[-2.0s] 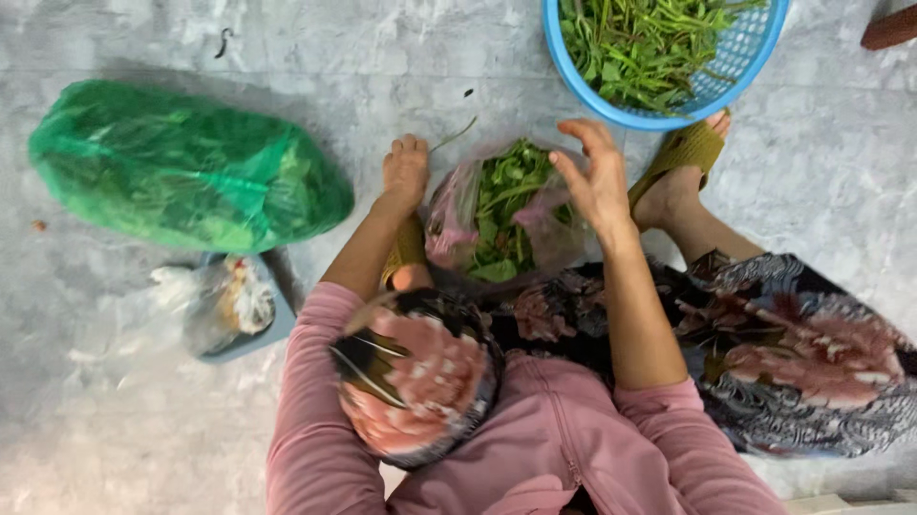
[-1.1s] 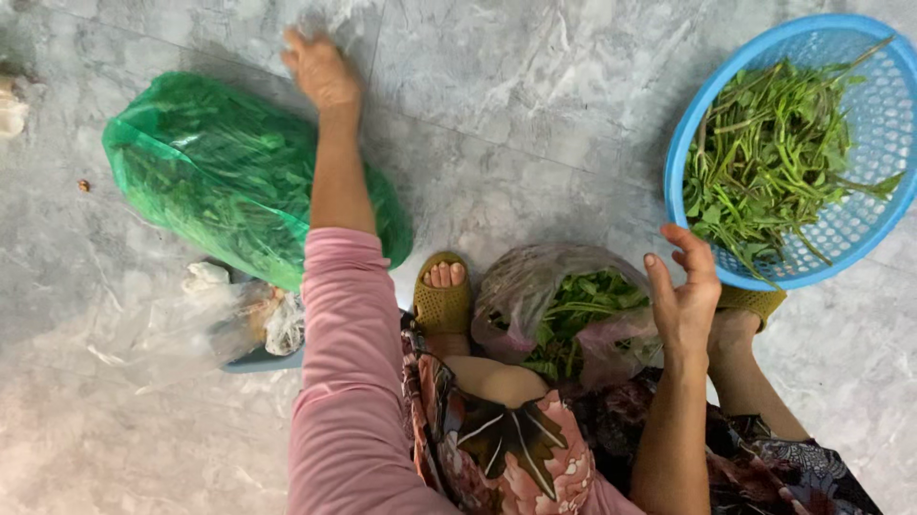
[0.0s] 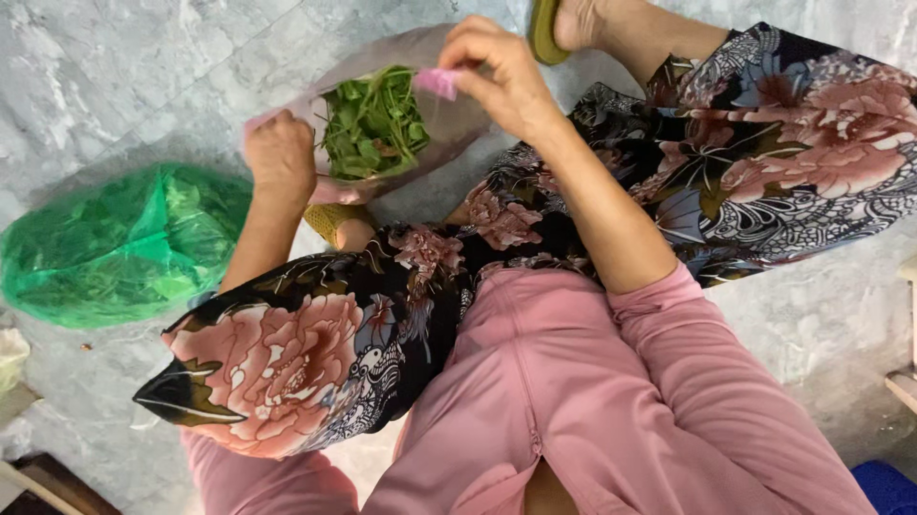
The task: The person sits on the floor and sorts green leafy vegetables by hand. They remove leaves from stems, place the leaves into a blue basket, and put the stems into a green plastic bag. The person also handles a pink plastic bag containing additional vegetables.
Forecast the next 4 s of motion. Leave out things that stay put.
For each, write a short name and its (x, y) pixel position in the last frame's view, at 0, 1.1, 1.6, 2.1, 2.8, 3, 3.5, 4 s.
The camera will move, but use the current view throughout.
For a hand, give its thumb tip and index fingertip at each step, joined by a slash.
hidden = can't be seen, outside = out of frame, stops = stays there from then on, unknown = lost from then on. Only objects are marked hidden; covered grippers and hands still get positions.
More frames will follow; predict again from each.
pink plastic bag of greens: (375, 120) (256, 164) (112, 308) (6, 414) outside outside (16, 312) (16, 312)
left hand: (295, 143)/(297, 134) (186, 92)/(189, 74) unknown
right hand: (445, 82)/(448, 77) (492, 139)/(491, 123) (483, 156)/(485, 143) (461, 146)/(459, 140) (278, 268)/(257, 256) (354, 174)/(348, 164) outside outside

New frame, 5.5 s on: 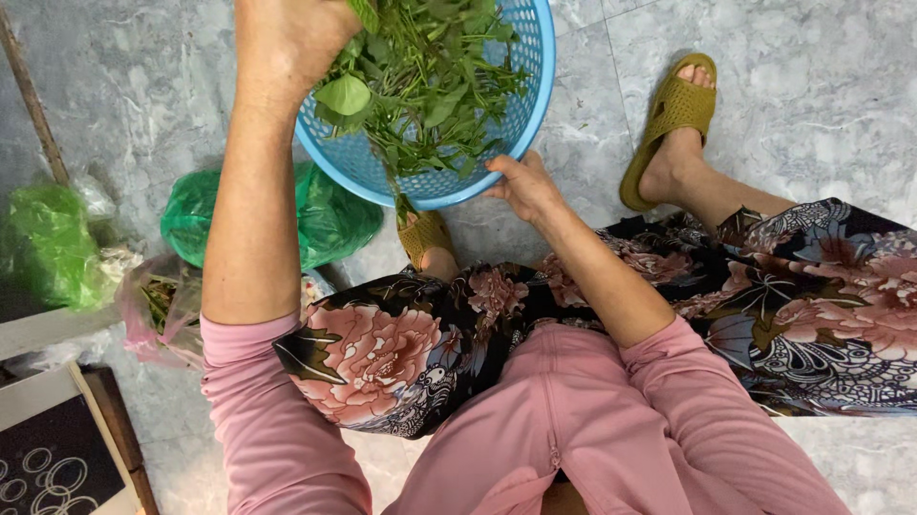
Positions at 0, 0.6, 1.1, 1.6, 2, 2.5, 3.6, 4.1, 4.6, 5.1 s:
pink plastic bag of greens: (165, 312) (165, 312) (165, 312) (165, 312) (165, 312) (165, 312) (179, 255) (450, 173) (490, 169) (503, 177)
blue plastic basket: (426, 79) (425, 84) (424, 82) (433, 75) (466, 81) (564, 88) (647, 73) stops
right hand: (493, 160)/(490, 151) (495, 161)/(491, 150) (496, 164)/(501, 144) (507, 163)/(504, 147) (523, 167)/(522, 155) (592, 186)/(588, 164) (580, 154)/(580, 148) (479, 205)/(522, 141) (520, 177)/(512, 150) (578, 150)/(592, 146)

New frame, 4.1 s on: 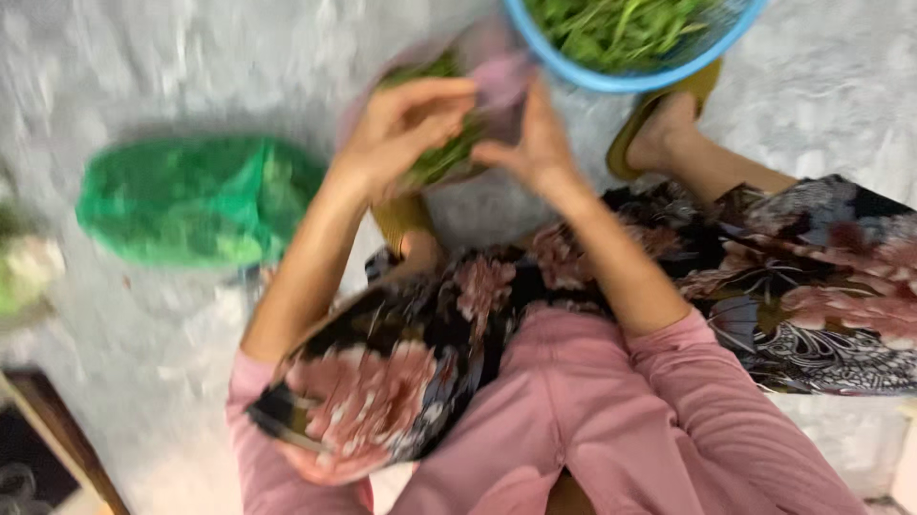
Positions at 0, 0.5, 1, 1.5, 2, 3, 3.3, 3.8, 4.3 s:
pink plastic bag of greens: (437, 112) (476, 111) (491, 119) (436, 115) (417, 126) stops
green plastic bag of vegetables: (198, 200) (198, 200) (198, 200) (185, 191) (162, 129) (96, 109) (131, 203) (193, 183) (185, 171)
left hand: (447, 124)/(455, 97) (495, 171)/(488, 114) (447, 145)/(440, 143) (165, 198)/(151, 211) (150, 155)/(108, 177) (91, 217)/(96, 195) (121, 318)/(129, 291) (215, 209)/(204, 202) (171, 210)/(161, 206)
right hand: (471, 146)/(513, 75) (509, 118)/(501, 87) (568, 88)/(582, 83) (459, 92)/(456, 58) (255, 189)/(223, 144) (259, 177)/(240, 155) (213, 225)/(183, 209) (271, 160)/(209, 117) (280, 177)/(250, 136)

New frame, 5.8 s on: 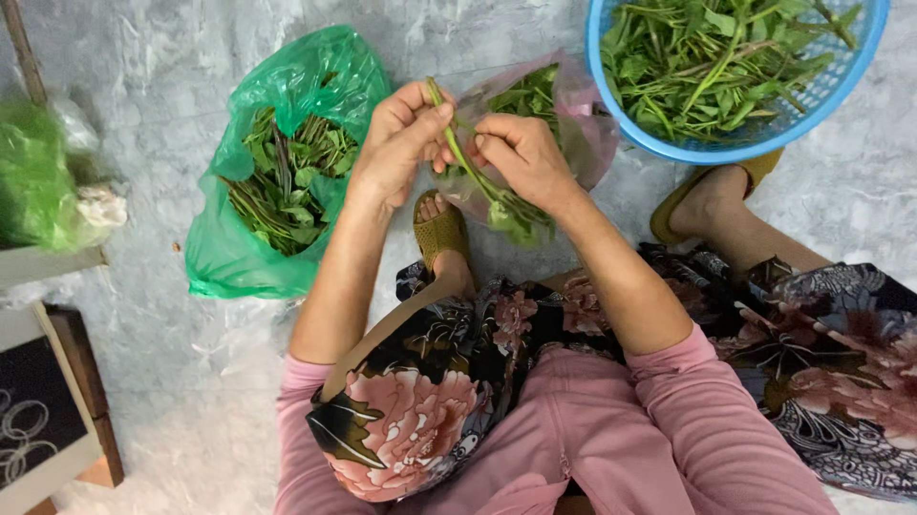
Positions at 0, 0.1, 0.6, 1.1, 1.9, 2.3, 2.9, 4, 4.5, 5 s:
leafy green vegetable stalk: (470, 164) (470, 164) (477, 154) (467, 154) (468, 131) (430, 129) (433, 132) (478, 149) (484, 85) (482, 147)
left hand: (446, 107)/(449, 109) (453, 100)/(453, 107) (475, 85)/(468, 92) (462, 70)/(453, 80) (438, 56)/(430, 70) (367, 6)/(378, 25) (385, 10)/(393, 35) (458, 69)/(461, 60) (463, 67)/(462, 59) (479, 132)/(476, 126)
right hand: (479, 141)/(476, 152) (485, 138)/(479, 133) (493, 144)/(491, 139) (547, 109)/(544, 113) (494, 148)/(494, 146) (513, 150)/(513, 128) (499, 154)/(496, 147) (485, 128)/(467, 136) (532, 102)/(518, 106) (606, 96)/(634, 65)

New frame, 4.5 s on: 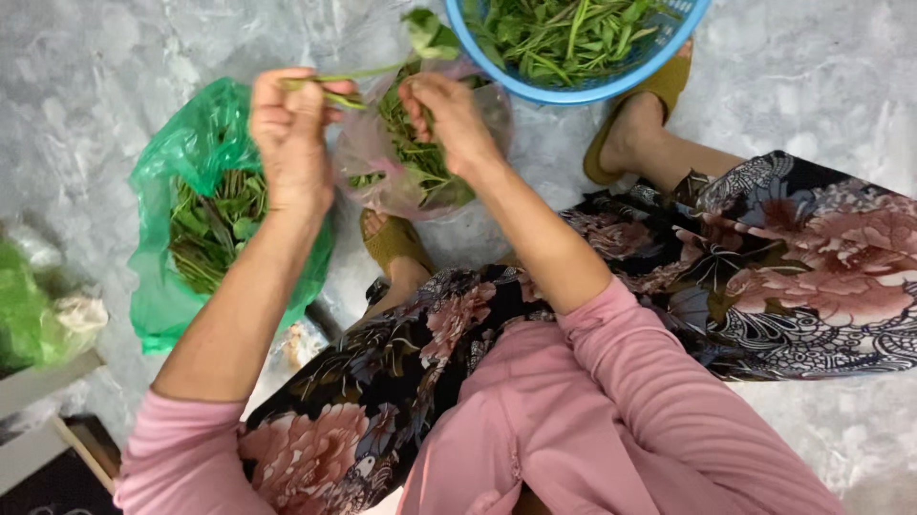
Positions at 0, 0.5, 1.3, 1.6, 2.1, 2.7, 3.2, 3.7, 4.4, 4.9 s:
leafy green vegetable stalk: (351, 89) (382, 148) hidden hidden hidden hidden hidden hidden hidden hidden
leafy green vegetable stalk: hidden hidden hidden hidden hidden (183, 249) (309, 208) (347, 172) (325, 188) (304, 175)
left hand: (313, 79)/(311, 71) (372, 134)/(368, 129) (394, 139)/(389, 130) (216, 172)/(216, 182) (215, 260)/(193, 267) (140, 209)/(121, 207) (270, 147)/(253, 152) (318, 144)/(298, 144) (274, 140)/(255, 140) (255, 139)/(238, 136)
right hand: (412, 89)/(401, 97) (484, 59)/(498, 19) (484, 83)/(482, 64) (508, 85)/(509, 56) (475, 106)/(464, 83) (450, 116)/(439, 102) (332, 201)/(319, 193) (376, 168)/(360, 166) (377, 140)/(373, 154) (418, 177)/(408, 151)

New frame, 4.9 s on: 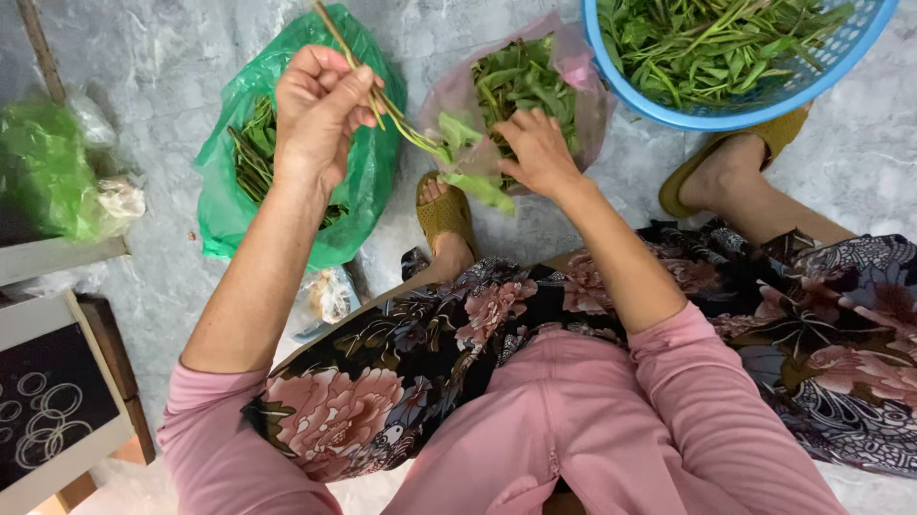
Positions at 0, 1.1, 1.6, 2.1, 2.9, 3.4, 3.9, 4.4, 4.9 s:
leafy green vegetable stalk: (401, 123) (409, 170) (439, 18) hidden hidden hidden hidden hidden hidden
leafy green vegetable stalk: hidden hidden hidden hidden hidden hidden (266, 174) (288, 167) (407, 145)
left hand: (366, 73)/(349, 66) (445, 140)/(455, 126) outside (420, 70)/(425, 56) (305, 200)/(277, 169) (284, 165)/(246, 158) (253, 157)/(248, 155) (257, 119)/(238, 108) (389, 78)/(399, 67)
right hand: (498, 155)/(496, 125) (499, 99)/(491, 99) (513, 137)/(512, 118) (503, 141)/(506, 125) (510, 123)/(511, 114) (501, 123)/(504, 111) (492, 121)/(489, 109) (430, 174)/(422, 161) (457, 138)/(445, 129)

